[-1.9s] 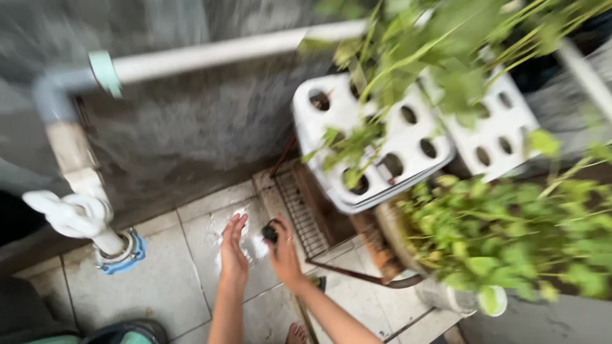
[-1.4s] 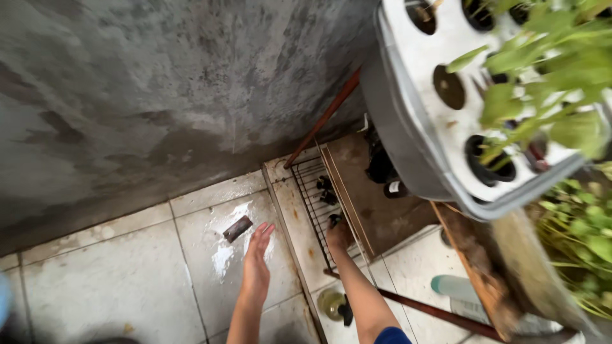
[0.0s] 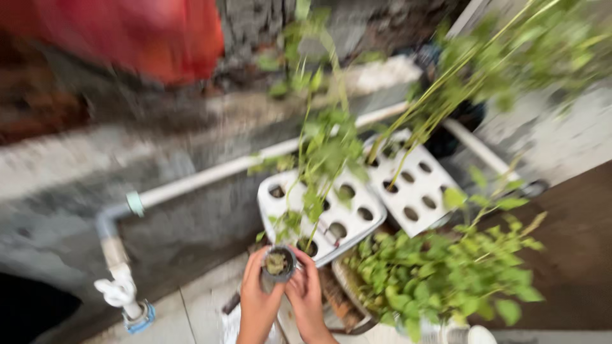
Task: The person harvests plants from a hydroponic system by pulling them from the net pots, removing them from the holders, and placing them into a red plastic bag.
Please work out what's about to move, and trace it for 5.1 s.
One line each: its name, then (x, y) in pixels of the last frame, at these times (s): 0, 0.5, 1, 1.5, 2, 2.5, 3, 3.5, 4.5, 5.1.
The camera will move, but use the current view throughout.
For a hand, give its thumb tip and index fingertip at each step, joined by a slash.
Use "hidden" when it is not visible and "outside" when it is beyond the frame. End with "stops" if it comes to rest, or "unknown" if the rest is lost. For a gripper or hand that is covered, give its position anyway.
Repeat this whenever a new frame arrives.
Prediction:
black plastic net pot: (278, 263) (396, 220) (511, 214) (542, 206) (493, 206) outside (508, 172) (387, 141) outside outside
beige rockwool piece: (275, 262) (336, 250) (504, 217) (496, 213) (488, 207) outside (483, 168) (401, 138) outside outside
brown plant stub with roots: hidden hidden outside (568, 197) (558, 188) hidden hidden hidden (386, 6) hidden
left hand: (281, 276)/(270, 248) (383, 249)/(389, 190) (481, 246)/(513, 171) (540, 241)/(561, 172) (477, 235)/(497, 163) (542, 300)/outside (505, 222)/(504, 134) (391, 175)/(388, 115) (320, 14)/outside (223, 0)/outside
right hand: (287, 282)/(297, 255) (434, 227)/(442, 215) outside (556, 219)/(578, 212) (542, 195)/(526, 177) outside (486, 192)/(491, 191) (417, 150)/(418, 151) (343, 7)/(340, 20) unknown

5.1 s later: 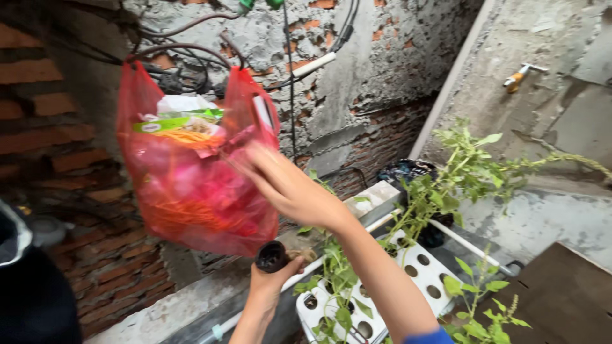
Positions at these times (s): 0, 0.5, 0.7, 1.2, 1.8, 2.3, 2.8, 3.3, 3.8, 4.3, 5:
black plastic net pot: (272, 257) (246, 262) (259, 259) (343, 257) outside outside hidden hidden hidden hidden hidden
beige rockwool piece: (303, 255) (278, 259) (291, 259) (304, 275) (317, 290) outside outside outside hidden hidden (363, 336)
leafy green plant with thin stem: (335, 315) (335, 315) (335, 315) (335, 315) (335, 315) (335, 315) (335, 315) (335, 315) (335, 315) (354, 322) (346, 321)
left hand: (299, 260)/(290, 253) (273, 265)/(268, 265) (286, 264)/(281, 259) (347, 279)/(336, 251) (316, 296)/(314, 285) outside outside outside outside outside/(335, 341) outside
right hand: (253, 180)/(246, 164) (169, 102)/(160, 99) (251, 220)/(249, 204) (346, 271)/(339, 243) outside outside outside outside outside/(358, 343) outside (357, 338)/(357, 330)

